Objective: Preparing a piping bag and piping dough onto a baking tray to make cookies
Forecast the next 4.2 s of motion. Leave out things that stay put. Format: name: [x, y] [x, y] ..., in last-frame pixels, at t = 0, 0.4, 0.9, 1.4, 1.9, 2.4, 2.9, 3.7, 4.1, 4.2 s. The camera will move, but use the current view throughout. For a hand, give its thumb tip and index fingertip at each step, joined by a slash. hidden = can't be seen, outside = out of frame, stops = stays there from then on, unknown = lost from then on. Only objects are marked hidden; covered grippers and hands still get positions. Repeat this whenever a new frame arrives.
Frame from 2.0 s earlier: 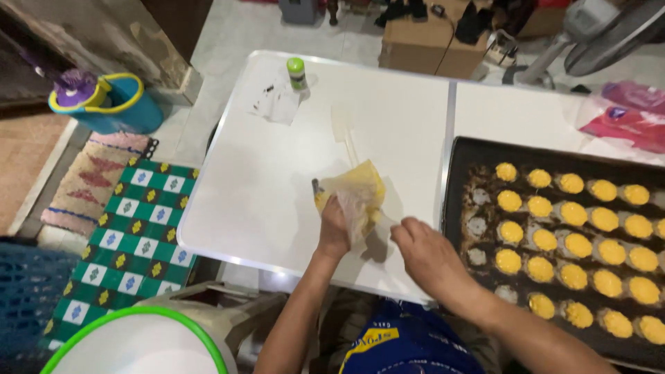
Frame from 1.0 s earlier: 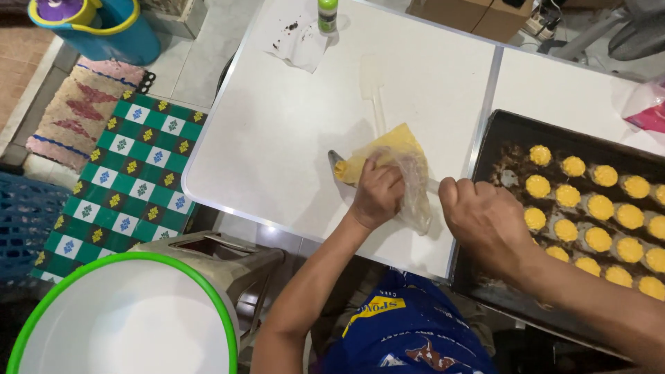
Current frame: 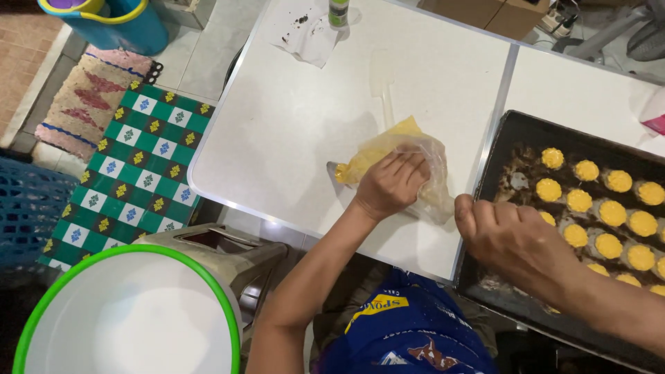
clear piping bag with yellow dough and metal nozzle: [395, 158] [401, 163] [389, 160] [386, 152] [346, 125] [319, 138] [327, 141] [472, 125] [444, 110] [452, 101]
large translucent white spatula: [442, 202] [448, 202] [451, 199] [481, 209] [432, 150] [415, 74] [465, 45] outside outside outside
left hand: [428, 168]/[427, 165] [418, 174]/[416, 172] [412, 166]/[408, 167] [400, 156]/[400, 156] [352, 138]/[333, 127] [346, 151]/[322, 130] [374, 147]/[339, 104] [356, 66]/[394, 43] [330, 109]/[324, 75] [325, 97]/[313, 52]
right hand: [482, 211]/[469, 199] [498, 221]/[487, 206] [525, 240]/[507, 213] [567, 268]/[558, 235] [415, 200]/[416, 192] [376, 143]/[369, 137] [426, 136]/[418, 139] [621, 102]/[613, 92] [602, 55]/[600, 49] [613, 27]/[609, 13]

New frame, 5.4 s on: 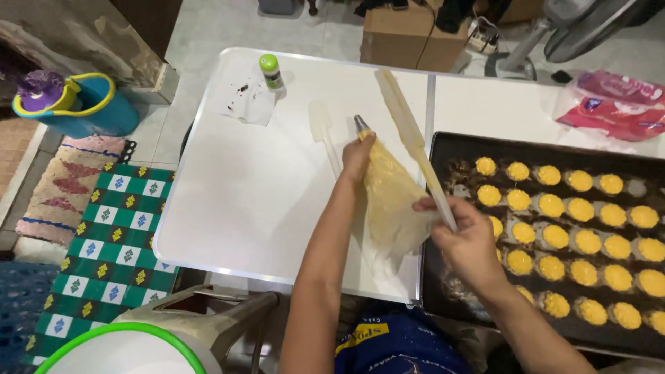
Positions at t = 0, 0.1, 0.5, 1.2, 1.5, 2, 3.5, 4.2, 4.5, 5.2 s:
clear piping bag with yellow dough and metal nozzle: [390, 195] [389, 191] [384, 174] [387, 182] [375, 193] [334, 205] stops
large translucent white spatula: [416, 148] [415, 138] [387, 126] [490, 168] [474, 165] [461, 175] [430, 239] [402, 239] [386, 255] [379, 273]
left hand: [377, 134]/[373, 140] [367, 124]/[364, 134] [380, 204]/[364, 182] [378, 206]/[368, 201] [331, 211]/[328, 209] [403, 268]/[401, 236] [400, 290]/[394, 306] [369, 292]/[365, 308] [354, 309]/[347, 323] [318, 306]/[312, 325]
right hand: [430, 232]/[426, 201] [429, 218]/[423, 191] [412, 186]/[409, 175] [427, 201]/[444, 217] [439, 208]/[446, 214] [464, 237]/[448, 242] [422, 259]/[425, 243] [424, 235]/[419, 230] [393, 250]/[391, 245] [426, 250]/[423, 244]

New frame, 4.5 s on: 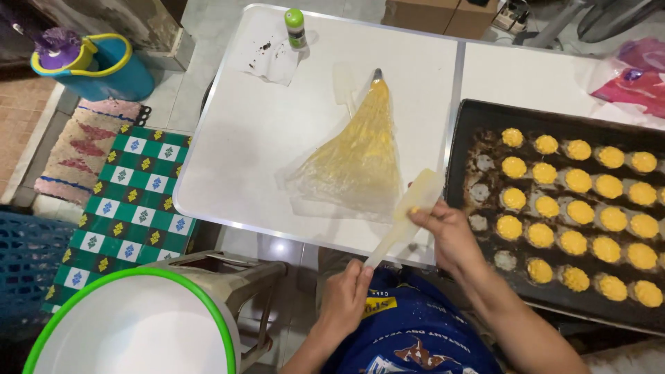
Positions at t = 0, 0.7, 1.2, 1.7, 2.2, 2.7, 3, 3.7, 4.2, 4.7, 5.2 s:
clear piping bag with yellow dough and metal nozzle: [355, 158] [355, 158] [355, 158] [355, 158] [361, 150] [385, 165] [405, 156] [400, 157] [410, 156] [397, 157] [394, 178]
large translucent white spatula: [405, 220] [400, 233] [405, 224] [373, 212] [375, 206] [444, 113] [457, 94] [362, 133] [377, 138] [432, 230] [469, 147]
left hand: [370, 271]/[362, 285] [337, 261]/[329, 279] [357, 241]/[359, 255] [345, 201]/[344, 202] [318, 208]/[321, 187] [378, 169]/[370, 151] [424, 178]/[415, 165] [427, 176]/[397, 180] [437, 192]/[413, 188] [445, 196]/[416, 200] [422, 182]/[415, 170]
right hand: [413, 215]/[410, 211] [449, 215]/[446, 208] [431, 202]/[414, 199] [432, 200]/[436, 173] [424, 230]/[470, 203] [407, 218]/[471, 185] [417, 174]/[471, 142] [425, 178]/[502, 151] [434, 216]/[424, 197] [436, 216]/[426, 198] [490, 213]/[498, 171]

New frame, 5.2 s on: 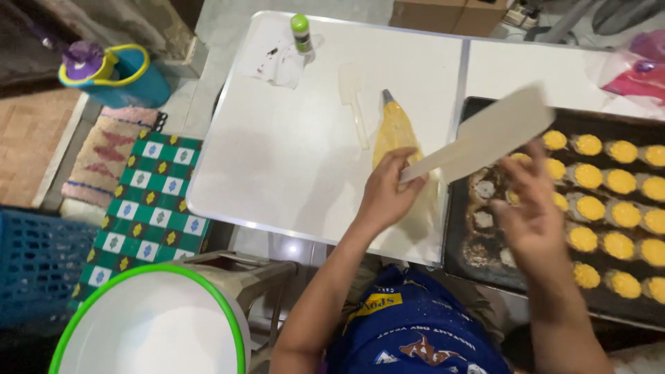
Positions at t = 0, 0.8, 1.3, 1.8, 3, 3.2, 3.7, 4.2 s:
large translucent white spatula: [473, 143] [480, 166] [458, 151] [459, 199] [441, 219] [442, 216] [448, 203] [392, 125]
left hand: [426, 178]/[419, 167] [431, 230]/[433, 242] [426, 225]/[429, 247] [421, 259]/[414, 279] [409, 242]/[388, 257] [412, 236]/[394, 246] [419, 220]/[401, 228] [379, 192]/[363, 193]
right hand: [494, 209]/[501, 166] [470, 167]/[477, 157] [428, 220]/[434, 222] [483, 175]/[481, 166] [468, 208]/[466, 203] [460, 207]/[465, 206] [455, 194]/[446, 185] [411, 242]/[447, 193]

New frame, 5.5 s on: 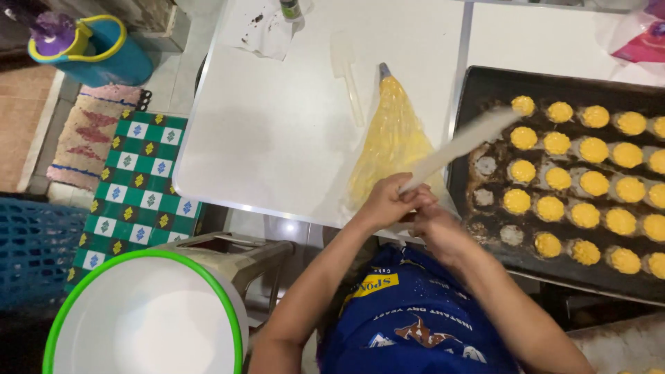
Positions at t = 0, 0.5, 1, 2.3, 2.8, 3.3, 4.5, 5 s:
large translucent white spatula: [455, 151] [449, 152] [402, 106] [390, 198] hidden hidden [173, 324] [173, 324]
crumpled white wet wipe: [636, 74] [636, 74] [636, 74] [636, 74] [636, 74] [618, 80] [352, 175] [362, 189]
left hand: [428, 199]/[421, 195] [434, 194]/[427, 185] [426, 202]/[397, 207] [381, 282]/[355, 285] unknown
right hand: [412, 231]/[402, 200] [433, 250]/[411, 194] [454, 192]/[447, 165] [478, 125]/[473, 126] [572, 86]/[557, 91] [609, 83]/[647, 76] [395, 190]/[401, 151] [378, 222]/[354, 169]

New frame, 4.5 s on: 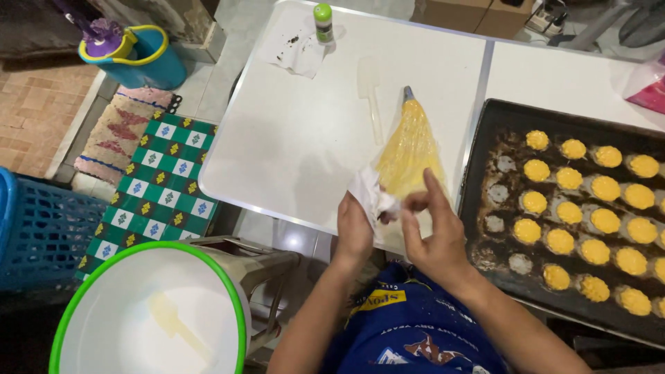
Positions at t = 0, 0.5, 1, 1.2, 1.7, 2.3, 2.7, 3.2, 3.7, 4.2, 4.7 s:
clear piping bag with yellow dough and metal nozzle: [410, 158] [410, 158] [402, 171] [402, 169] [411, 167] [394, 161] [399, 172] [393, 183] [398, 194] [403, 180] [336, 195]
crumpled white wet wipe: [370, 195] [378, 209] [307, 204] [304, 191] [361, 215] [323, 187] [348, 226] [316, 214] [330, 224] hidden hidden
left hand: [372, 192]/[390, 195] [374, 182]/[380, 205] [297, 190]/[308, 196] [308, 192]/[304, 176] [372, 225]/[369, 198] [333, 182]/[334, 174] [358, 211]/[355, 203] [318, 202]/[321, 200] [335, 209]/[329, 208] [327, 217]/[318, 202] [323, 149]/[315, 136]
right hand: [409, 213]/[417, 178] [388, 242]/[370, 190] [442, 213]/[436, 192] [409, 229]/[404, 218] [444, 187]/[440, 177] [465, 181]/[472, 176] [463, 209]/[467, 201] [467, 231]/[452, 221] [392, 122]/[414, 127] [430, 84]/[442, 77] [390, 213]/[389, 188]

